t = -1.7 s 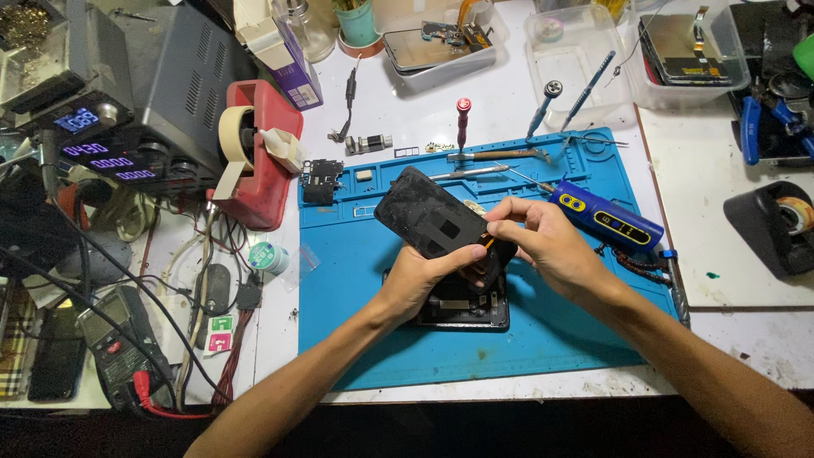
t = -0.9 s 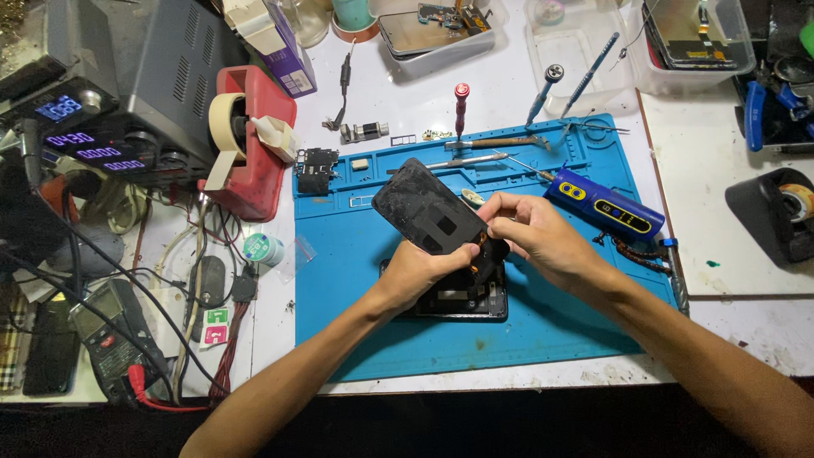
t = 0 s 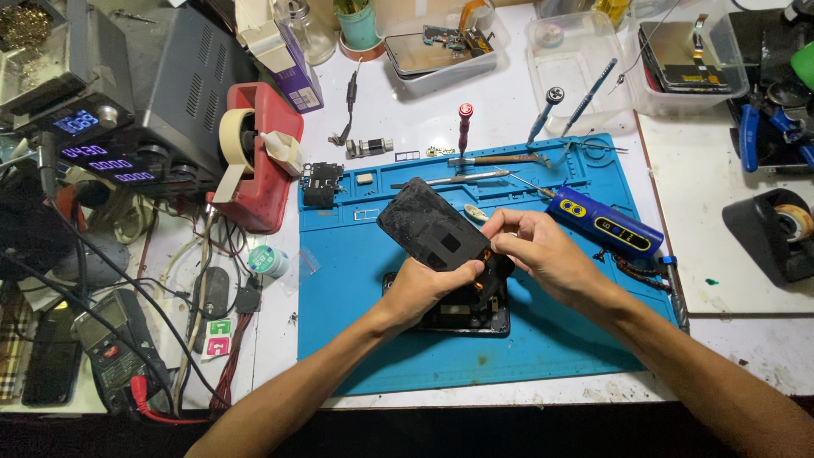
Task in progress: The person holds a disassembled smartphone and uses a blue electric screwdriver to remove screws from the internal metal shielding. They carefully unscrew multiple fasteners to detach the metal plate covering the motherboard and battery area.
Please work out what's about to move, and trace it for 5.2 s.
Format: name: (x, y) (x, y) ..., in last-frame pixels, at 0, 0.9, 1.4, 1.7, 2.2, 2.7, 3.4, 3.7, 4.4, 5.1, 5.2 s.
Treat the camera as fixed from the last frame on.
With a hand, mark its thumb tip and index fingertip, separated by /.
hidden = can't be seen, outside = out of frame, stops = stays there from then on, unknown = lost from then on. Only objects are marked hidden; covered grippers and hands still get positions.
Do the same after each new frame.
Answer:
left hand: (480, 269)/(476, 243) (478, 262)/(471, 233) (476, 262)/(471, 232) (477, 261)/(473, 229) (479, 256)/(470, 224) (478, 260)/(474, 232) (481, 263)/(474, 231) (479, 264)/(472, 233) (476, 263)/(474, 238) (474, 259)/(470, 231) (475, 259)/(471, 230)
right hand: (487, 251)/(472, 245) (488, 249)/(467, 239) (487, 245)/(468, 238) (480, 243)/(465, 234) (477, 235)/(470, 232) (471, 227)/(473, 243) (472, 228)/(473, 247) (477, 230)/(481, 250) (480, 239)/(473, 243) (479, 228)/(472, 238) (476, 234)/(473, 238)

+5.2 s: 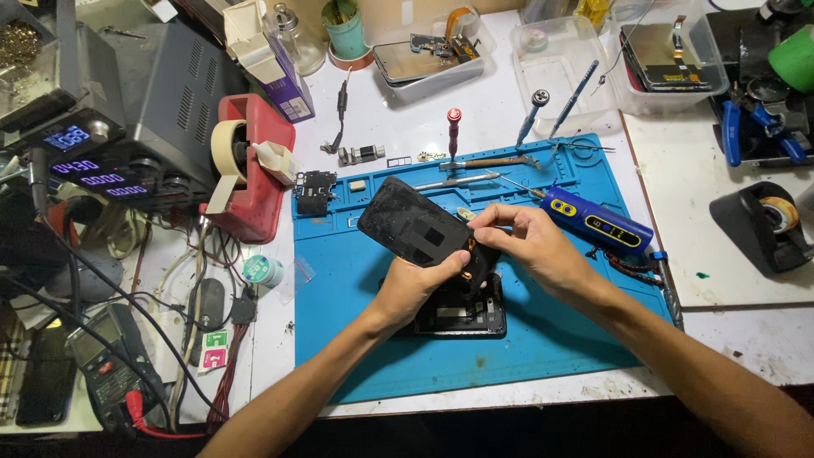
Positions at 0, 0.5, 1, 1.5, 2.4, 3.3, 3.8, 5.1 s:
black phone display panel with orange flex cable: (430, 235) (433, 239) (433, 238) (435, 240) (438, 244) (435, 240) (432, 237) (459, 253)
left hand: (469, 260)/(464, 232) (469, 266)/(467, 241) (472, 263)/(468, 233) (473, 270)/(470, 237) (474, 274)/(474, 254) (469, 272)/(468, 247) (465, 267)/(463, 236) (463, 242)/(469, 232)
right hand: (468, 234)/(465, 239) (468, 235)/(467, 245) (466, 236)/(469, 247) (473, 227)/(479, 247) (485, 243)/(487, 247) (504, 206)/(517, 225) (508, 197)/(504, 206) (476, 235)/(467, 234)

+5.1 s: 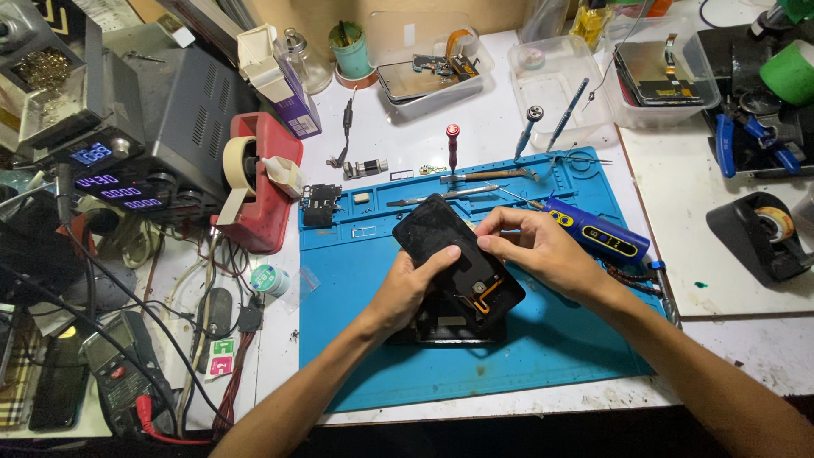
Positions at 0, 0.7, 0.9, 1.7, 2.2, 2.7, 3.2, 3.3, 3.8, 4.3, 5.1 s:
black phone display panel with orange flex cable: (458, 261) (467, 272) (466, 272) (464, 271) (468, 276) (467, 274) (470, 275) (468, 274) (475, 278) (473, 278) (468, 274)
left hand: (462, 250)/(467, 241) (472, 276)/(480, 268) (472, 272)/(478, 266) (466, 270)/(474, 266) (470, 271)/(479, 269) (470, 270)/(479, 268) (471, 275)/(479, 270) (470, 273)/(479, 271) (475, 276)/(482, 272) (473, 276)/(480, 274) (467, 269)/(475, 272)
right hand: (474, 243)/(465, 242) (470, 243)/(477, 263) (468, 246)/(471, 261) (478, 248)/(470, 253) (474, 256)/(477, 267) (468, 253)/(478, 269) (470, 242)/(487, 268) (466, 243)/(478, 268) (476, 248)/(476, 256) (482, 265)/(469, 262) (479, 253)/(466, 251)

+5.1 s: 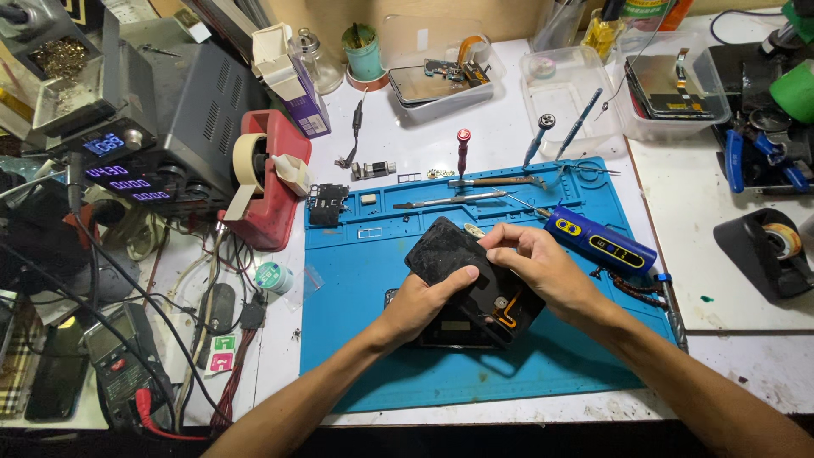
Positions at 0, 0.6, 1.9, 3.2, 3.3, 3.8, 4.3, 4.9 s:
right hand: (487, 258)/(473, 255) (479, 253)/(471, 250) (486, 258)/(473, 255) (482, 252)/(480, 255) (482, 253)/(478, 257) (477, 251)/(484, 269) (473, 255)/(480, 268) (479, 236)/(487, 266)

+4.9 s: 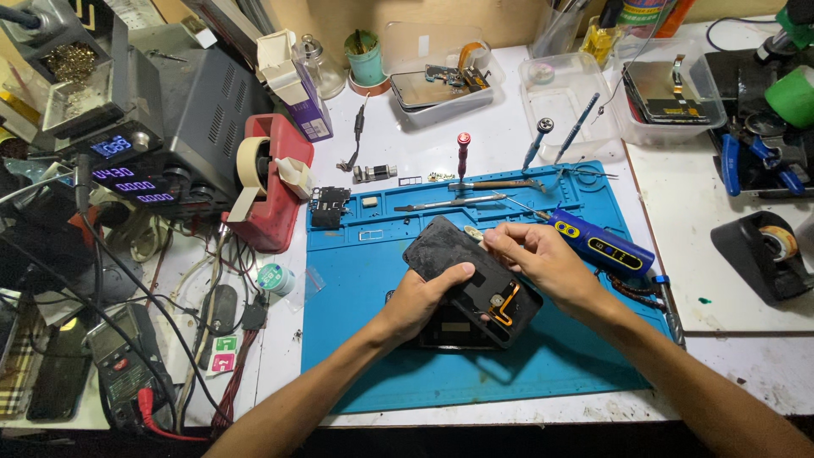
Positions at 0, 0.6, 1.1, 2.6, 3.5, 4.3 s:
right hand: (479, 236)/(487, 266) (482, 250)/(483, 263) stops

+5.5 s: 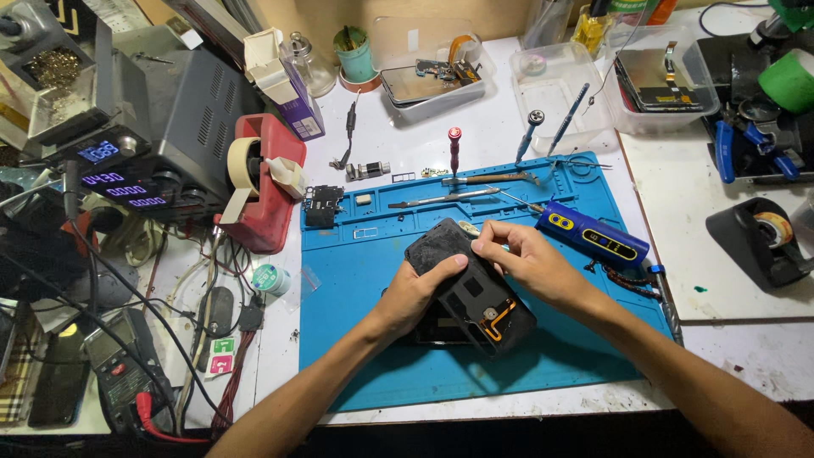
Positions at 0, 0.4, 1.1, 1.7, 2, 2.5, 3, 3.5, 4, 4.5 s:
left hand: (465, 259)/(474, 262) (463, 263)/(471, 268) (465, 259)/(472, 264) (471, 266)/(478, 270) (473, 269)/(479, 275) (473, 269)/(479, 275) (475, 268)/(479, 274) (476, 269)/(481, 278) (466, 261)/(475, 266) (470, 262)/(477, 270)

